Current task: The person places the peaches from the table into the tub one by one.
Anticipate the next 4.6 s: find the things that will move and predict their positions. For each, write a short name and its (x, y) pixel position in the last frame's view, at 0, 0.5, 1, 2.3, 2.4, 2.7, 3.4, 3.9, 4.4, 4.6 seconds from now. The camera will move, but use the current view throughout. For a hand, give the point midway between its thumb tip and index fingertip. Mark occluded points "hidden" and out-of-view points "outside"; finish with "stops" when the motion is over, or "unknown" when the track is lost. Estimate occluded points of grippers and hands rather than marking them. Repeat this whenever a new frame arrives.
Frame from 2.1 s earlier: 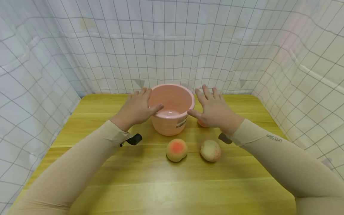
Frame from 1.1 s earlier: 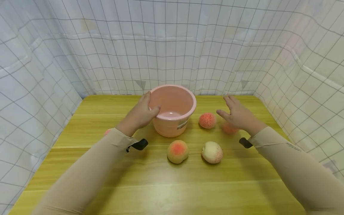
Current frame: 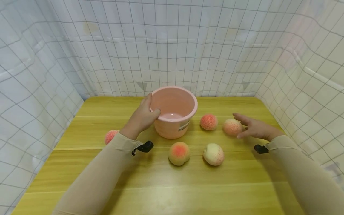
cream peach with pink speckles: (233, 127) (233, 127) (233, 128) (235, 125) (236, 124) (236, 120) (231, 111) (225, 107) (217, 103) (214, 101)
right hand: (229, 125) (227, 127) (226, 127) (228, 125) (228, 124) (229, 121) (223, 112) (216, 108) (209, 105) (206, 104)

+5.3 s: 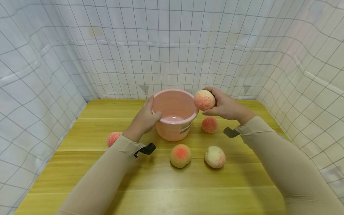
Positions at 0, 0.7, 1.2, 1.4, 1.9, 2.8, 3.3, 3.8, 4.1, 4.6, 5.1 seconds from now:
cream peach with pink speckles: (205, 100) (195, 98) (190, 98) (188, 99) (185, 100) (183, 101) (182, 101) (169, 117) stops
right hand: (196, 102) (188, 100) (182, 101) (180, 101) (177, 102) (175, 103) (175, 103) (175, 102) (176, 101) (185, 100) (194, 103)

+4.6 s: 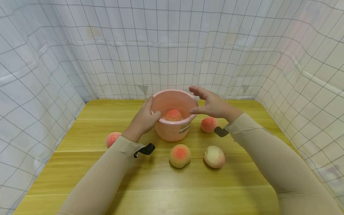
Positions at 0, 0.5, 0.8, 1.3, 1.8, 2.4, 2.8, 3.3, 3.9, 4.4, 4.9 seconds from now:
right hand: (184, 100) (193, 103) (196, 107) (202, 113) (208, 125) (209, 147) (208, 154) (207, 156) (207, 158) stops

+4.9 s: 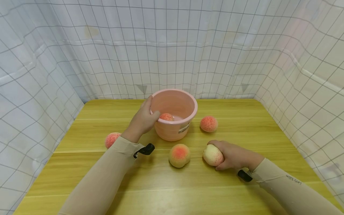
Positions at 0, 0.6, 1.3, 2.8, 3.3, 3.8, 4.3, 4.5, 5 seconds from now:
pale yellow peach: (213, 155) (213, 155) (214, 152) (216, 130) (215, 121) (212, 115) (207, 109) (204, 107) (196, 102)
right hand: (205, 158) (205, 159) (205, 155) (207, 132) (206, 123) (202, 117) (197, 111) (195, 109) (188, 105)

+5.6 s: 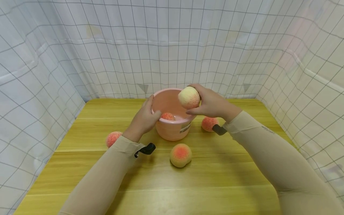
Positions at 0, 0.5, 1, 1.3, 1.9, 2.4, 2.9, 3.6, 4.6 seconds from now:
pale yellow peach: (189, 99) (184, 98) (182, 99) (181, 99) (180, 99) (181, 119) stops
right hand: (181, 101) (176, 102) (174, 102) (173, 102) (173, 102) (173, 99) (179, 96) (196, 100) (200, 116)

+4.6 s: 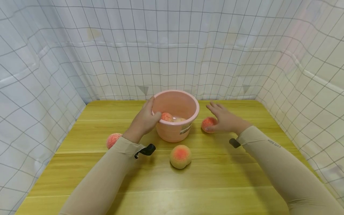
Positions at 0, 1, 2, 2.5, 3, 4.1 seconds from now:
right hand: (200, 117) (200, 123) (201, 125) stops

